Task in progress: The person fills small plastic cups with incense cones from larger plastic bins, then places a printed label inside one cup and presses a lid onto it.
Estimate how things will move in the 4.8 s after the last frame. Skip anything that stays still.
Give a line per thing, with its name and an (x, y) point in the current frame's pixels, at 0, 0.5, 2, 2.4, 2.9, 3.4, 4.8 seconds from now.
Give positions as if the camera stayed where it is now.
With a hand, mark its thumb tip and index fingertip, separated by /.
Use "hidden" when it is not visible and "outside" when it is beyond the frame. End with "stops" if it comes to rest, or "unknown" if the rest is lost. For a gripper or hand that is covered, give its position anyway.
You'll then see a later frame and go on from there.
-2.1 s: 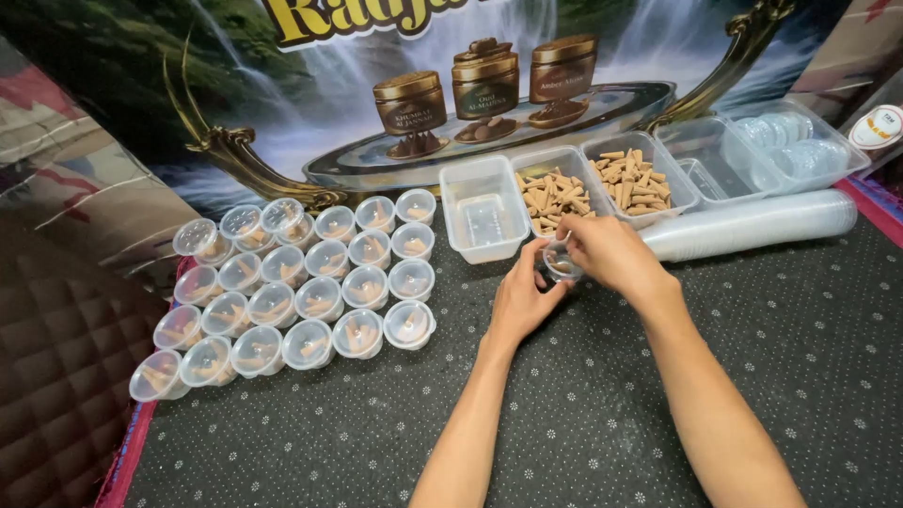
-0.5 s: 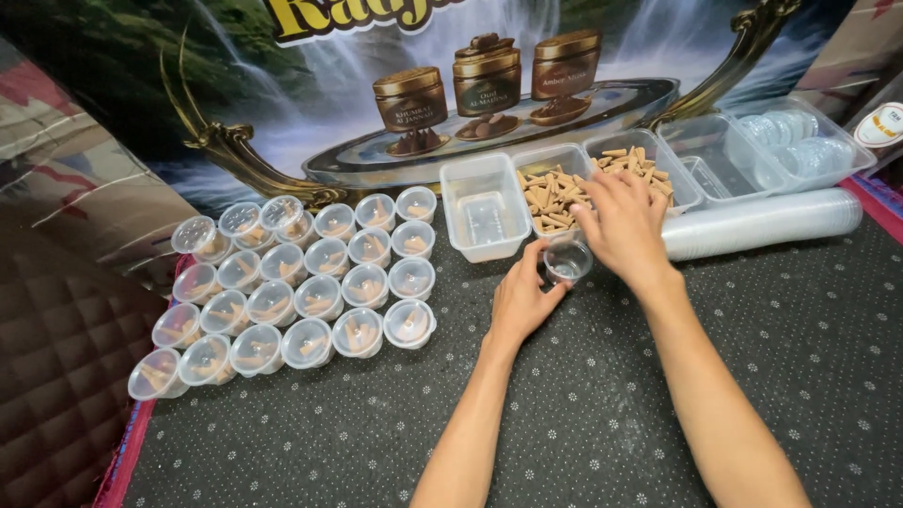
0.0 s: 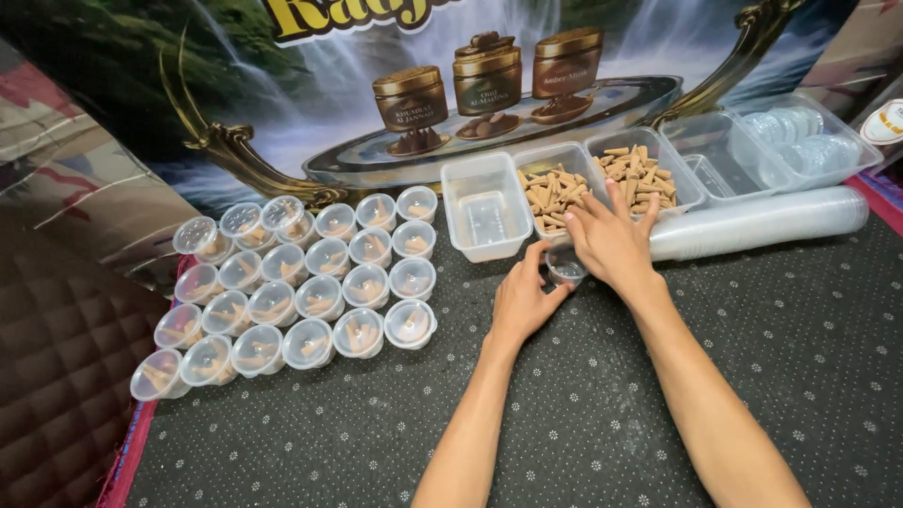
tan incense cone: hidden (588, 200) (562, 259) (562, 259) (561, 264) hidden hidden
right hand: (569, 217)/(568, 214) (597, 206)/(587, 204) (568, 256)/(565, 256) (567, 250)/(561, 249) (565, 222)/(565, 206) (549, 219)/(560, 210) (595, 249)/(588, 241)

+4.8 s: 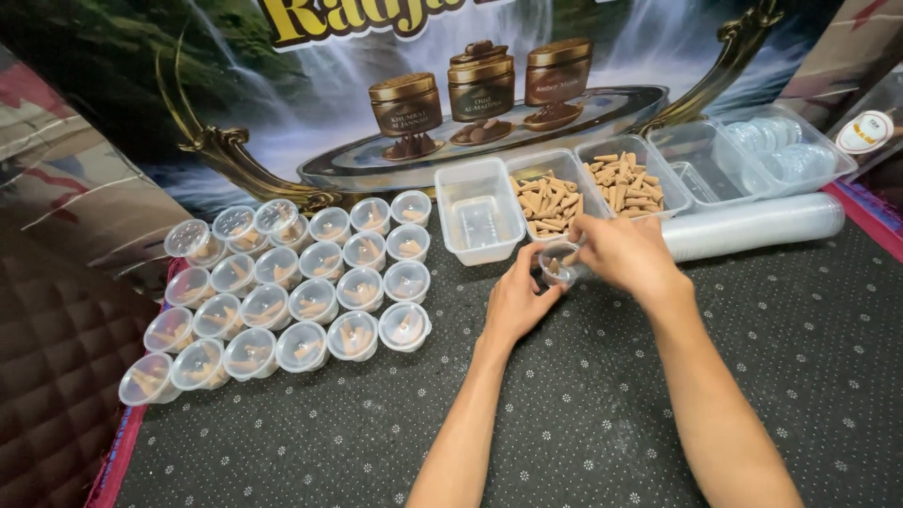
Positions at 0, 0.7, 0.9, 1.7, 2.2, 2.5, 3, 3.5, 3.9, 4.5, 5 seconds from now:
small clear plastic cup: (560, 264) (556, 265) (557, 265) (691, 279) (787, 273) (788, 270) (782, 268) (777, 268) (739, 280) (575, 273) (575, 263)
clear round plastic lid: hidden hidden hidden hidden hidden hidden hidden (805, 161) (807, 162) (607, 293) (601, 299)
tan incense cone: (569, 258) (562, 263) (563, 264) (688, 272) hidden hidden hidden hidden hidden hidden hidden
left hand: (562, 292)/(543, 249) (560, 291)/(542, 248) (562, 290)/(542, 248) (688, 303)/(667, 254) (776, 298)/(758, 250) (778, 298)/(756, 252) (769, 298)/(747, 254) (764, 298)/(744, 253) (728, 307)/(705, 261) (578, 297)/(555, 254) (542, 286)/(531, 257)
right hand: (586, 253)/(579, 245) (570, 266)/(574, 267) (571, 267)/(574, 267) (695, 271)/(688, 266) (816, 219)/(815, 216) (810, 168)/(812, 159) (769, 168)/(775, 162) (810, 150)/(811, 146) (797, 151)/(797, 140) (618, 272)/(612, 263) (611, 280)/(610, 272)

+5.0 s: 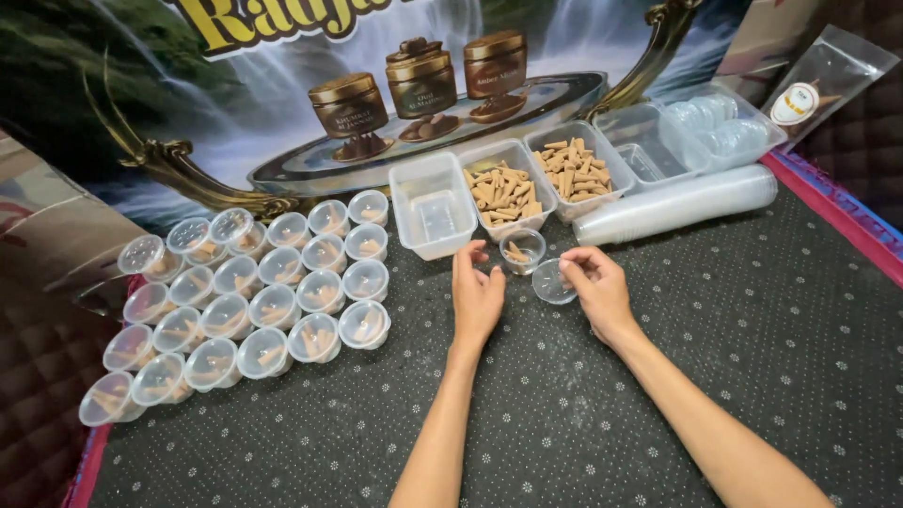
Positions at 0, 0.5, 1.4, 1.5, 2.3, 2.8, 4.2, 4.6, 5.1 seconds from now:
left hand: (497, 274)/(484, 247) (543, 275)/(543, 267) (539, 274)/(539, 261) (539, 274)/(540, 262) (545, 277)/(547, 266) (540, 275)/(539, 265) (544, 278)/(547, 268) (540, 275)/(538, 264) (543, 277)/(546, 268)
right hand: (563, 263)/(562, 256) (556, 269)/(555, 262) (559, 264)/(561, 255) (559, 265)/(560, 254) (548, 272)/(546, 261) (549, 268)/(552, 258) (549, 273)/(544, 262) (549, 268)/(552, 258) (545, 271)/(540, 260)

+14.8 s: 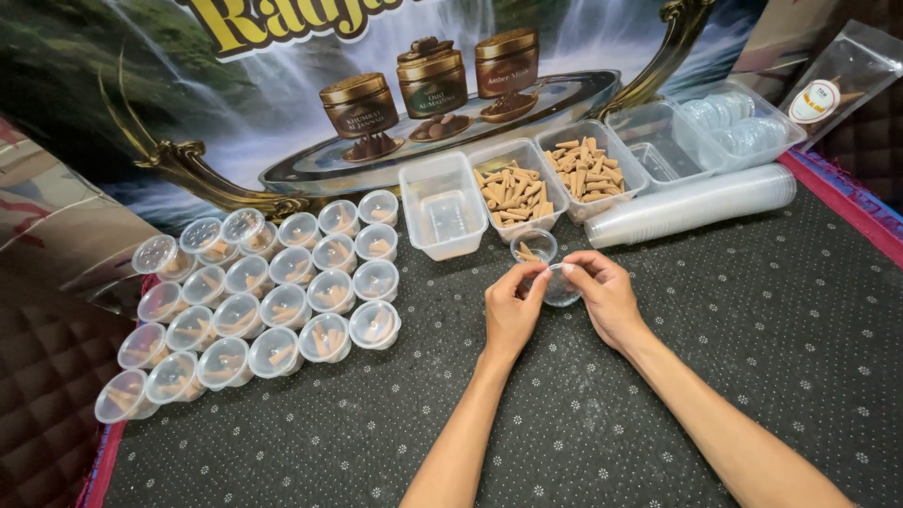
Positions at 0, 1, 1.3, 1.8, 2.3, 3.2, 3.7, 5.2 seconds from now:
small clear plastic cup: (533, 248) (533, 248) (533, 248) (533, 248) (533, 248) (533, 248) (528, 252) (536, 275)
clear round plastic lid: (560, 285) (561, 291) (561, 291) (561, 287) (563, 291) (562, 291) (576, 268) (548, 267)
left hand: (549, 273)/(548, 267) (551, 274)/(550, 267) (555, 276)/(556, 268) (550, 274)/(549, 266) (553, 276)/(553, 267) (555, 274)/(556, 266) (539, 275)/(522, 269) (553, 285)/(528, 255)
right hand: (563, 266)/(562, 257) (558, 267)/(556, 254) (557, 272)/(552, 262) (563, 266)/(564, 255) (557, 272)/(557, 261) (558, 272)/(558, 260) (592, 251)/(595, 243) (554, 280)/(539, 251)

